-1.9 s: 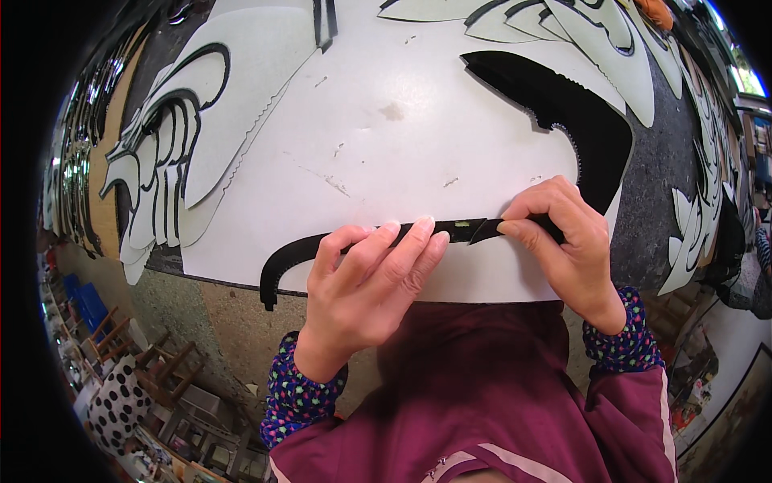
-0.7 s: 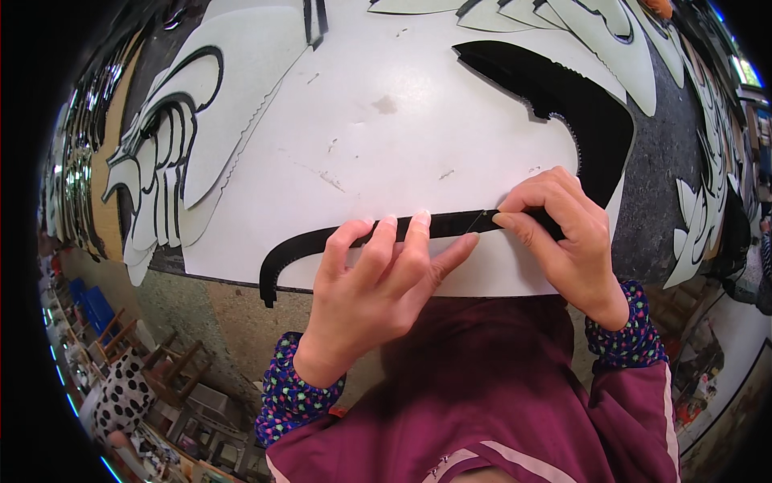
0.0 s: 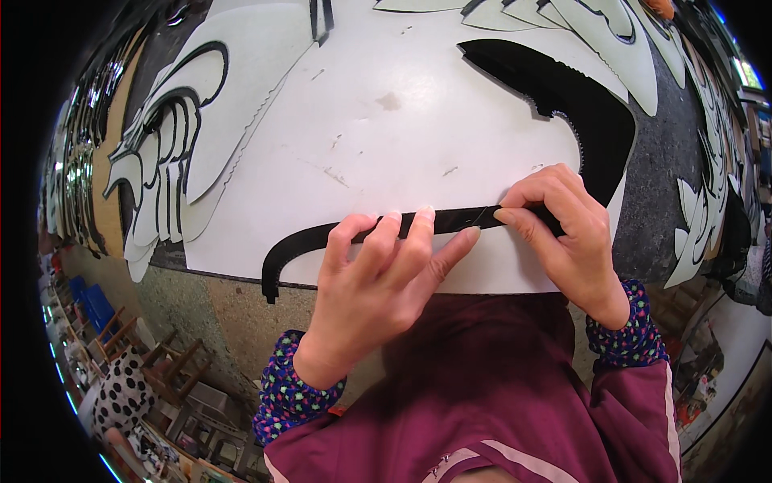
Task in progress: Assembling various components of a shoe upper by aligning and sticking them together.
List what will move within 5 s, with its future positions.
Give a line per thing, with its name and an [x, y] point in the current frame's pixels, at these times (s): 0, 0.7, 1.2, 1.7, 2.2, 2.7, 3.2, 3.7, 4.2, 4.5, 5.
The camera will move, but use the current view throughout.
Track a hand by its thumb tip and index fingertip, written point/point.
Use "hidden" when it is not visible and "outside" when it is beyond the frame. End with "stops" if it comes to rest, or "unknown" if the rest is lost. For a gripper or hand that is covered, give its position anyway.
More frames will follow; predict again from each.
large curved shoe upper panel, black with white backing: [596, 117] [603, 124] [603, 124] [595, 120] [579, 111] [635, 124] [605, 257] [598, 267] [701, 184] hidden hidden
narrow curved black strip: [338, 233] [330, 230] [322, 230] [332, 224] [304, 229] [311, 284] [435, 260] [433, 267] [545, 328] [667, 304] [700, 220]
left hand: [421, 251]/[459, 228] [421, 256]/[456, 226] [394, 256]/[422, 228] [487, 244]/[481, 196] [417, 219]/[422, 178] [443, 226]/[423, 218] [415, 280]/[429, 283] [423, 289]/[429, 292] [536, 332]/[530, 292] [666, 298]/[669, 243] [686, 203]/[664, 135]
right hand: [506, 211]/[514, 205] [429, 149]/[403, 93] [442, 112]/[428, 69] [594, 152]/[619, 119] [579, 139]/[609, 84] [654, 139]/[667, 123] [622, 275]/[627, 284] [617, 282]/[618, 289] [696, 170]/[703, 168] unknown

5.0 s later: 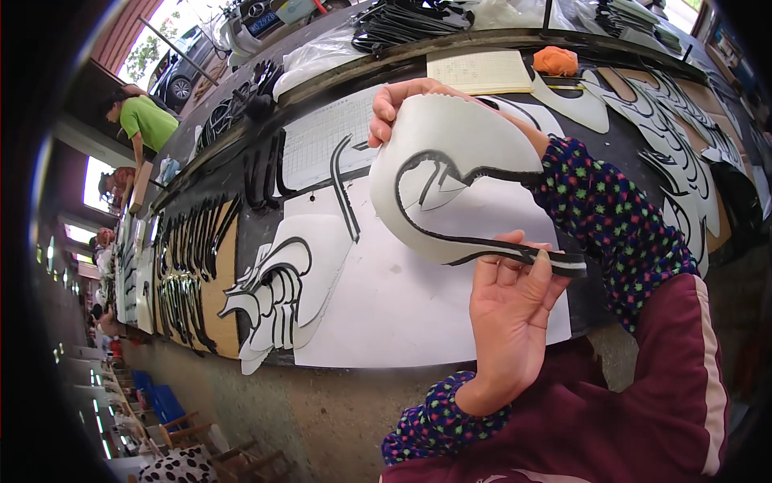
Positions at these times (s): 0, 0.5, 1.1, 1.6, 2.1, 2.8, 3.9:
large curved shoe upper panel, black with white backing: [437, 127] [389, 138] [387, 135] [400, 133] [408, 114] [393, 125] [383, 148]
narrow curved black strip: [562, 262] [538, 233] [527, 250] [530, 255] [534, 297] [460, 363] [398, 407]
left hand: [536, 262]/[513, 233] [515, 251]/[487, 231] [505, 260]/[477, 239] [509, 263]/[484, 237] [510, 288]/[475, 243] [415, 329]/[427, 257] [373, 328]/[395, 262]
right hand: [424, 108]/[397, 121] [367, 124]/[344, 143] [375, 128]/[355, 143] [401, 120]/[379, 136] [415, 103]/[387, 107] [396, 84]/[381, 88] [349, 119]/[368, 110]

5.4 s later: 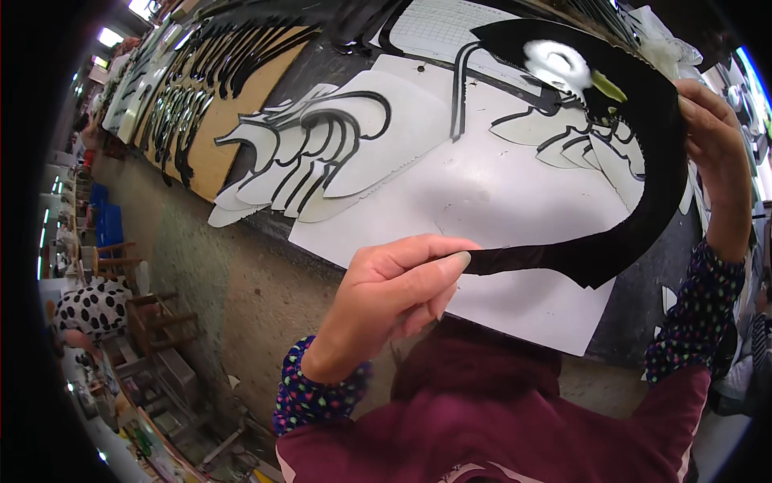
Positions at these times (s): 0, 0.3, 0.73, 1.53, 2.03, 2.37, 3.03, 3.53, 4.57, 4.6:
large curved shoe upper panel, black with white backing: [645, 109] [651, 108] [642, 103] [630, 138] [628, 135] [637, 143] [647, 160] [653, 206] [638, 148] [637, 147]
narrow curved black strip: [476, 262] [478, 267] [475, 269] [467, 265] [475, 261] [480, 265] [495, 274] [461, 293] [553, 332] [554, 333]
left hand: [447, 254]/[473, 250] [443, 248]/[474, 255] [444, 253]/[476, 256] [446, 248]/[468, 256] [451, 250]/[474, 252] [457, 252]/[479, 256] [473, 264]/[491, 266] [486, 296]/[495, 259] [545, 325]/[537, 308] [547, 325]/[540, 309]
right hand: [679, 97]/[658, 81] [685, 96]/[659, 80] [679, 92]/[656, 78] [662, 117]/[645, 109] [665, 127]/[649, 119] [672, 135]/[657, 126] [681, 159]/[667, 144] [700, 232]/[704, 229] [675, 147]/[679, 151] [672, 146]/[677, 150]

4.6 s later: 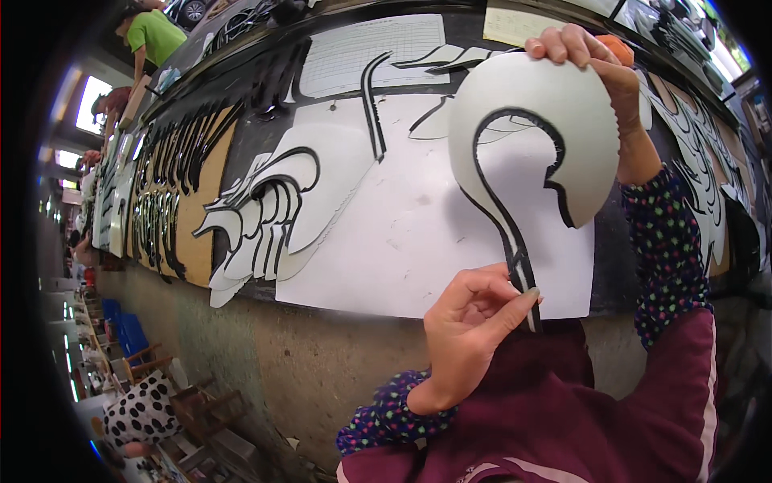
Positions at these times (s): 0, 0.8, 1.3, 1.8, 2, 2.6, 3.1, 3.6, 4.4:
large curved shoe upper panel, black with white backing: [539, 88] [527, 93] [530, 107] [571, 137] [577, 154] [534, 195] [532, 200] [530, 201] [526, 203]
narrow curved black strip: [532, 308] [580, 281] [589, 269] [546, 340] [469, 347] [491, 353] [494, 349] [470, 306] [471, 304]
left hand: [524, 302]/[506, 290] [573, 291]/[554, 265] [582, 289]/[569, 257] [513, 315]/[494, 270] [479, 293]/[486, 272] [478, 285]/[494, 295] [473, 280]/[493, 298] [479, 297]/[488, 299] [479, 300]/[489, 298]
right hand: [584, 67]/[589, 68] [536, 65]/[533, 60] [524, 78]/[518, 72] [566, 83]/[558, 74] [590, 113]/[589, 103] [533, 280]/[528, 265] [512, 303]/[506, 275] [511, 303]/[504, 276] [505, 301]/[498, 279]

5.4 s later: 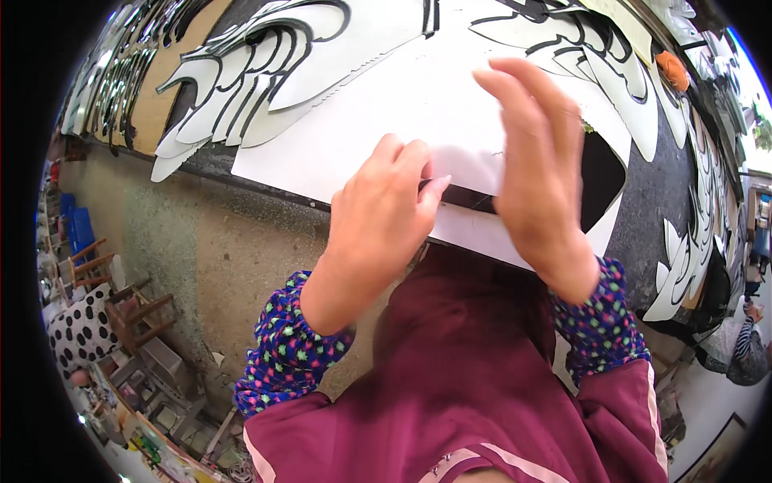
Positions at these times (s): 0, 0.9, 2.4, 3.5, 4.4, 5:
large curved shoe upper panel, black with white backing: [600, 167] [600, 174] [372, 4] stops
second large curved shoe upper panel, black with white backing: [630, 103] [630, 103] [602, 114] [622, 170] [633, 174] [632, 184]
narrow curved black strip with white-striped back: [431, 14] [431, 14] [431, 14] [447, 22] [471, 166] [434, 152]
left hand: [434, 180]/[419, 172] [408, 190]/[404, 168] [541, 48]/[544, 39] outside [461, 205]/[475, 151] [475, 196]/[501, 185]
right hand: [488, 144]/[475, 87] [581, 164]/[603, 141] [627, 123]/[649, 108] [618, 227]/[610, 190] [576, 220]/[592, 167] [578, 206]/[580, 192]

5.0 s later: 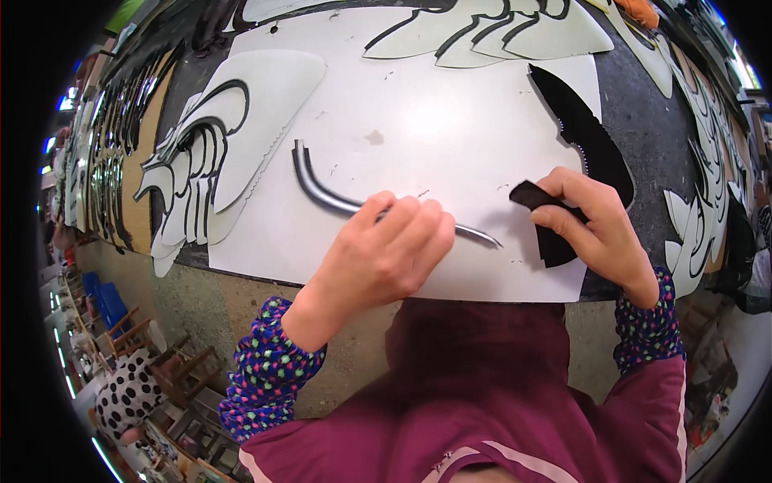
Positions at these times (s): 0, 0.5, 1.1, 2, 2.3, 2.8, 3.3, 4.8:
second large curved shoe upper panel, black with white backing: [606, 163] [588, 151] [573, 141] [577, 136] [577, 134] [580, 131] [578, 127] [580, 134]
narrow curved black strip with white-striped back: [356, 208] [335, 231] [344, 236] stops
left hand: [416, 233]/[439, 215] [428, 252]/[446, 219] [429, 255]/[446, 225] [423, 253]/[449, 231] stops
right hand: [534, 215]/[535, 196] [519, 249]/[525, 220] [516, 239]/[516, 220] [515, 215]/[518, 212] [516, 213]/[518, 209] stops

